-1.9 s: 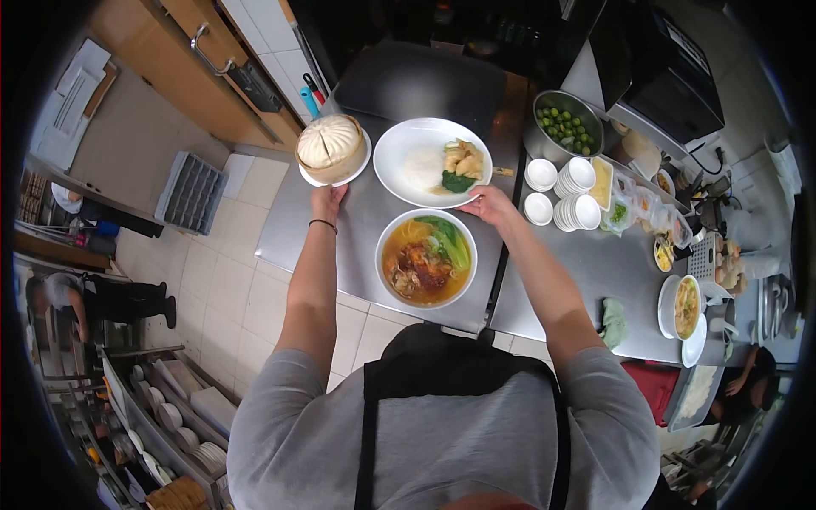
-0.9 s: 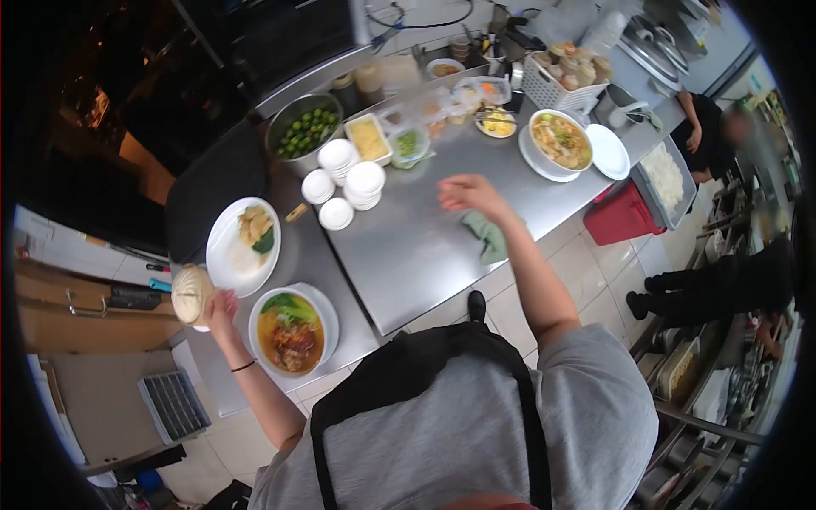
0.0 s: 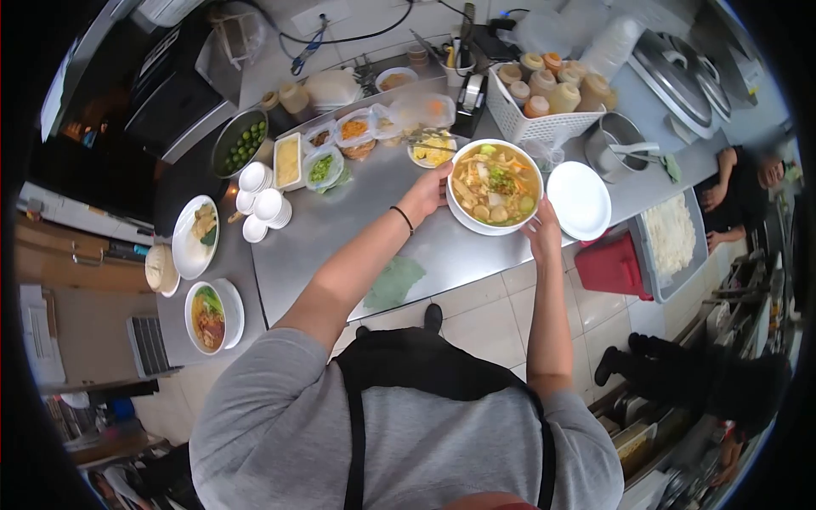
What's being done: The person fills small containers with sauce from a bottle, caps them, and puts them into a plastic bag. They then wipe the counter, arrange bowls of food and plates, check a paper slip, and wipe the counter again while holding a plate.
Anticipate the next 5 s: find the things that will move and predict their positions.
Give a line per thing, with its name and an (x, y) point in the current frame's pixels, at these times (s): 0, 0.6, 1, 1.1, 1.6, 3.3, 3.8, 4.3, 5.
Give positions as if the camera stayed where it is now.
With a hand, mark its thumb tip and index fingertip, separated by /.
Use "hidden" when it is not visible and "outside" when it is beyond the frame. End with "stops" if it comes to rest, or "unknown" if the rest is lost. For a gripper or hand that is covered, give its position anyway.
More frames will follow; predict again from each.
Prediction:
bowl of wonton soup on saucer: (495, 186) (270, 218) (153, 305) (145, 318) (159, 339) (170, 326) stops
green wiping cloth: (394, 283) (394, 283) (394, 283) (394, 283) (394, 283) (496, 230) (313, 338) (364, 229) (288, 331)
left hand: (452, 161)/(459, 160) (217, 226)/(234, 216) (130, 316)/(137, 303) (125, 329)/(131, 317) (143, 346)/(150, 338) (259, 416)/(266, 416) (279, 432)/(285, 433) (261, 416)/(267, 418) (297, 430)/(297, 431)
right hand: (543, 197)/(539, 190) (314, 199)/(322, 186) (160, 287)/(170, 269) (152, 299)/(161, 282) (167, 326)/(172, 315) (490, 252)/(495, 229) (334, 329)/(314, 322) (355, 263)/(353, 243) (294, 341)/(283, 336)

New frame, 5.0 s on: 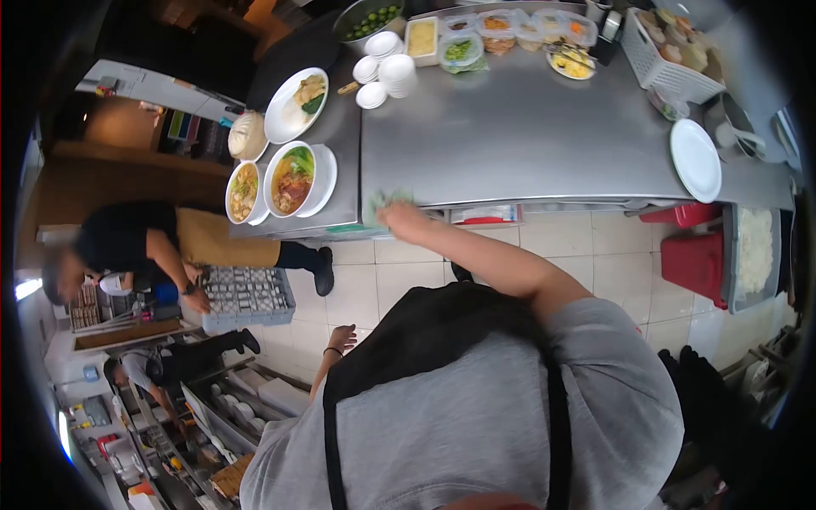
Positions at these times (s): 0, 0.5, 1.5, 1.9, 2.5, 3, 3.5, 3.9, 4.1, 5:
green wiping cloth: (383, 207) (541, 132) (541, 132) (541, 132) (541, 132) (541, 132) (541, 132) (541, 132) (555, 162) (593, 120)
left hand: (355, 321)/(354, 323) (403, 257)/(401, 257) (400, 284)/(395, 281) (396, 272)/(389, 272) (386, 291)/(382, 295) (363, 321)/(363, 322) (368, 286)/(367, 290) (438, 185)/(444, 186) (479, 75)/(478, 71) unknown
right hand: (394, 211)/(383, 205) (569, 207)/(562, 196) (692, 195)/(687, 188) (687, 207)/(684, 203) (452, 213)/(454, 205) (307, 118)/(304, 115) (333, 110)/(317, 109) (494, 102)/(485, 92) (559, 151)/(543, 148) (579, 118)/(585, 99)

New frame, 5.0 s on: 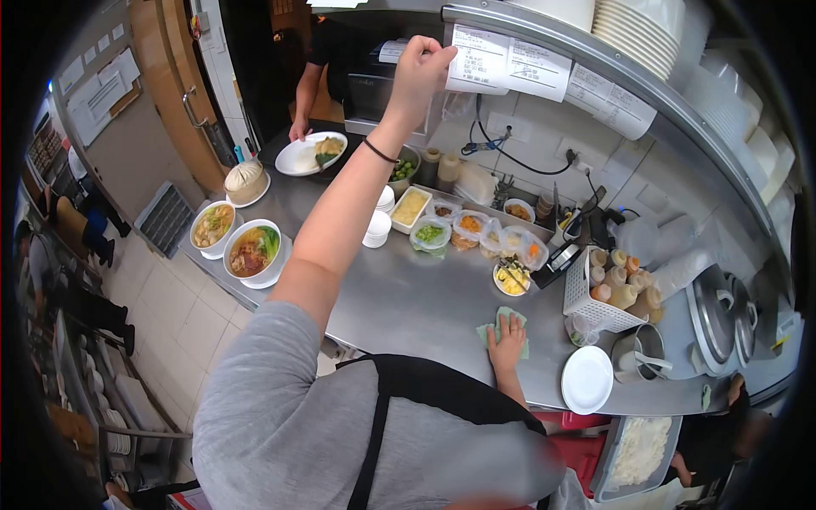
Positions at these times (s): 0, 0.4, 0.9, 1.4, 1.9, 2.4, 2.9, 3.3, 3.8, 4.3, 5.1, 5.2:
printed order slip: (478, 60) (477, 59) (406, 17) outside outside outside outside outside outside hidden hidden hidden
printed order slip: (391, 52) (391, 52) (391, 52) (391, 52) (403, 51) (411, 160) (448, 255) (641, 151) (663, 134) hidden hidden hidden
printed order slip: hidden hidden hidden hidden hidden (430, 209) (410, 226) (394, 241) (456, 281) (565, 485) hidden hidden
left hand: (453, 48)/(441, 50) (465, 50)/(459, 41) outside outside (382, 43)/(368, 35) (403, 213)/(388, 187) (413, 231)/(403, 189) (394, 262)/(394, 230) (453, 308)/(459, 272) (449, 410)/(470, 398) (446, 460)/(448, 458) (441, 462)/(446, 460)
right hand: (491, 326)/(504, 313) (491, 326)/(504, 313) (491, 326)/(503, 313) (492, 326)/(503, 313) (491, 325)/(503, 312) (440, 239)/(481, 202) (470, 251)/(458, 237) (649, 167)/(652, 156) (546, 264)/(553, 242) outside/(565, 499) unknown

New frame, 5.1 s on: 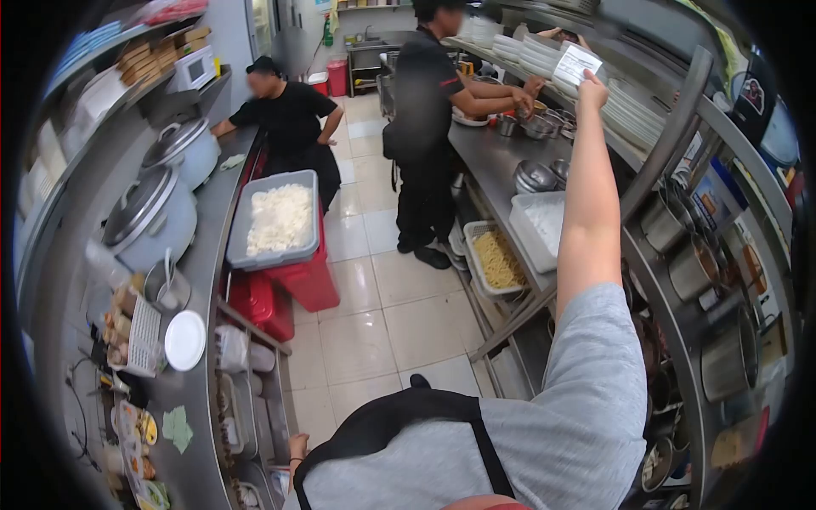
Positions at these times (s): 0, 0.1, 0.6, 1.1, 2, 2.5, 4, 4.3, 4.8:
green wiping cloth: (176, 428) (176, 428) (176, 428) (176, 428) (176, 428) (176, 428) (157, 414) (173, 396) (169, 346)
empty white plate: (185, 340) (185, 340) (185, 340) (185, 340) (183, 340) (184, 366) outside outside outside
printed order slip: (576, 66) (594, 64) (642, 63) hidden hidden hidden hidden hidden hidden
left hand: (307, 430)/(307, 427) (317, 430)/(314, 425) (335, 402)/(332, 406) (318, 395)/(314, 398) (183, 359)/(185, 363) (188, 385)/(183, 385) outside outside outside
right hand: (583, 76)/(584, 66) (598, 70)/(599, 63) (649, 57)/(650, 59) (569, 22)/(567, 17) (324, 3)/outside (141, 202)/(134, 202) (156, 412)/(152, 412) (179, 390)/(170, 395) (177, 359)/(170, 352)

